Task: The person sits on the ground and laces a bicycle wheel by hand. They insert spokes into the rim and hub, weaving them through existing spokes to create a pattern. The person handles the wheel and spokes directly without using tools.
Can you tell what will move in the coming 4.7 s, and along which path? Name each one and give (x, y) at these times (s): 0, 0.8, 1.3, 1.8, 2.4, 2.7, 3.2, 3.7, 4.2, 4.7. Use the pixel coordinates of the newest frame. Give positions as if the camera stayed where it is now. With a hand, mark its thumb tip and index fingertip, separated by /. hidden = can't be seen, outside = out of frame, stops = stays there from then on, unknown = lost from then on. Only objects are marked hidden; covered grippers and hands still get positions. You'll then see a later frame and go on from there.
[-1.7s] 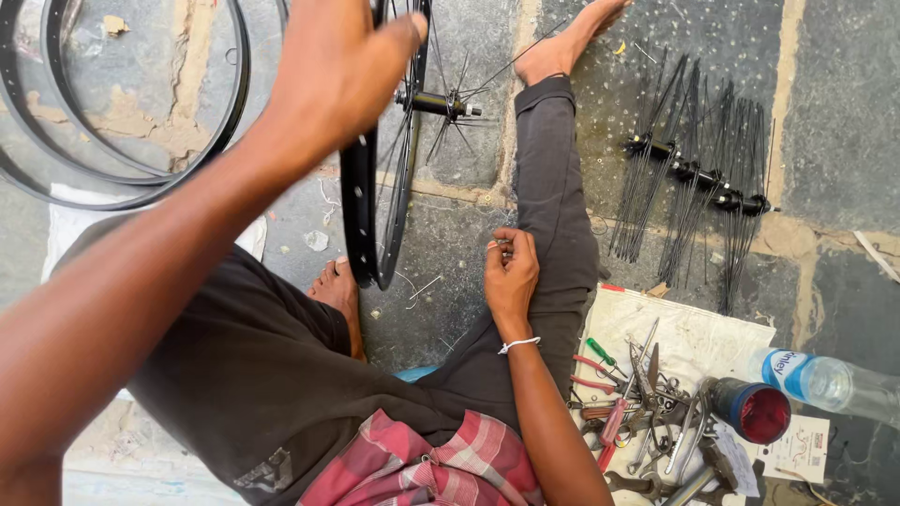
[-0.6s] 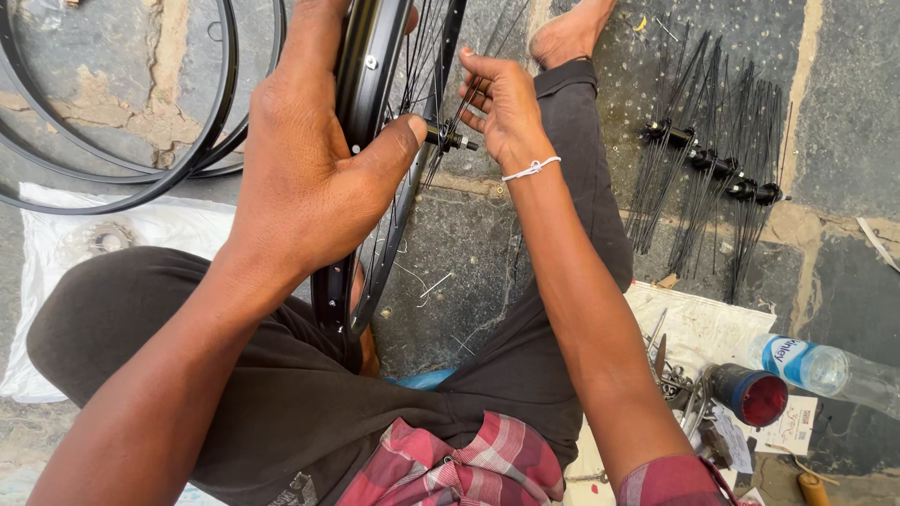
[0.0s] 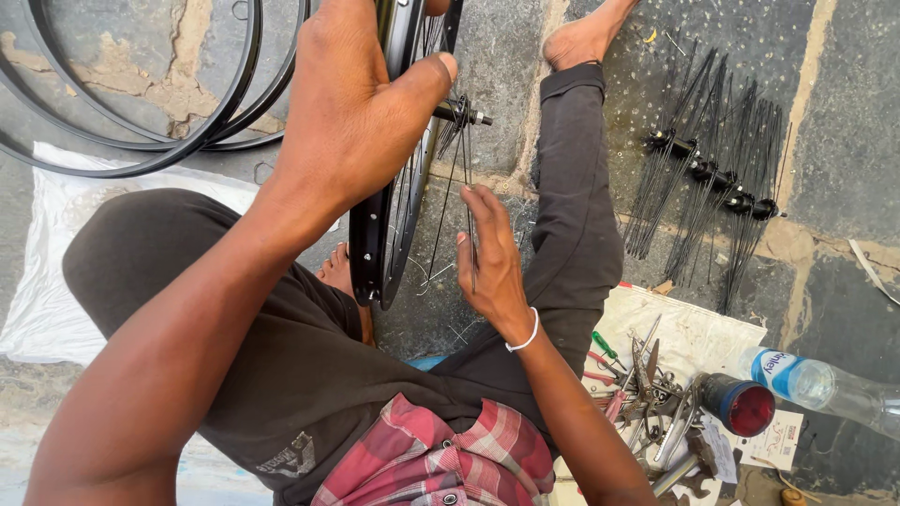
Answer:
black spoked bicycle wheel: (411, 119) (400, 133) (386, 120) (395, 118) (421, 124) (437, 134) (421, 145) (435, 139) (438, 110) (466, 96)
left hand: (437, 63)/(419, 14) (425, 81)/outside (426, 82)/outside (423, 64)/outside (462, 98)/(449, 27) (483, 142)/(473, 55) (489, 130)/(473, 42) (497, 142)/(490, 58) (480, 145)/(455, 75) (482, 148)/(450, 97)
right hand: (463, 235)/(466, 189) (523, 27)/(540, 14) (458, 84)/(462, 94) (459, 136)/(452, 127) (456, 127)/(442, 125) (483, 119)/(476, 114) (445, 165)/(453, 172) (448, 124)/(442, 129) (604, 192)/(602, 189) (550, 227)/(558, 235)

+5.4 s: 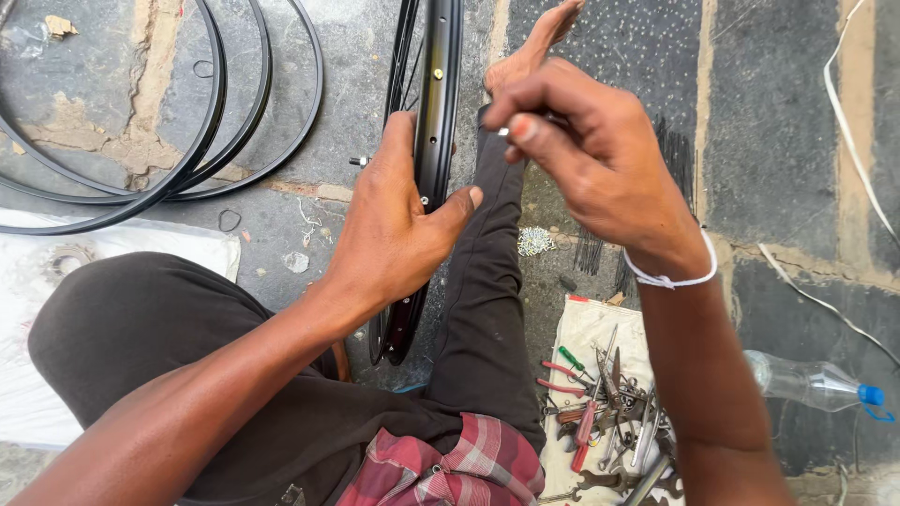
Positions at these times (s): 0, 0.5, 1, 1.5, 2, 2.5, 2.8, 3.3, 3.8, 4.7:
black spoked bicycle wheel: (419, 166) (402, 164) (419, 171) (433, 178) (443, 184) (445, 182) (425, 162) (458, 150) (465, 130) (443, 169)
small silver spoke nipple: (503, 132) (432, 135) hidden hidden hidden hidden hidden hidden hidden hidden
left hand: (473, 194)/(434, 135) (473, 197)/(430, 149) (423, 131)/(417, 120) (401, 140)/(395, 108) (386, 135)/(376, 118) (393, 141)/(384, 119) (415, 138)/(377, 110) (461, 188)/(426, 148) (479, 200)/(436, 151) (503, 206)/(465, 167)
right hand: (518, 130)/(504, 124) (439, 133)/(424, 85) (442, 152)/(414, 162) (408, 163)/(381, 154) (397, 152)/(371, 182) (392, 162)/(368, 167) (438, 139)/(423, 128) (460, 189)/(473, 162) (553, 267)/(555, 263) (480, 156)/(468, 113)

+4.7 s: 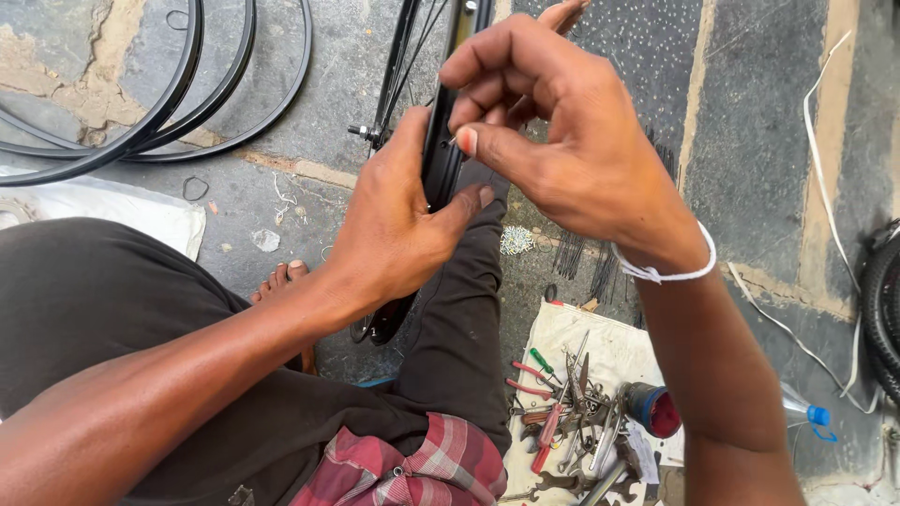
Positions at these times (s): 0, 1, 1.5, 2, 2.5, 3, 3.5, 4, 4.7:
black spoked bicycle wheel: (426, 143) (431, 165) (448, 161) (449, 170) (475, 116) (478, 113) (486, 108) (482, 138) (468, 121)
left hand: (488, 190)/(450, 143) (411, 152)/(403, 113) (379, 160)/(367, 123) (390, 151)/(369, 108) (471, 163)/(436, 119) (485, 150)/(444, 116) (496, 154)/(472, 104) (500, 176)/(467, 139) (508, 189)/(472, 155)
right hand: (468, 130)/(457, 80) (412, 179)/(385, 149) (387, 167)/(350, 189) (383, 180)/(363, 165) (446, 196)/(430, 186) (413, 141)/(413, 159) (460, 168)/(448, 144) (534, 252)/(541, 247) (520, 240)/(518, 227)

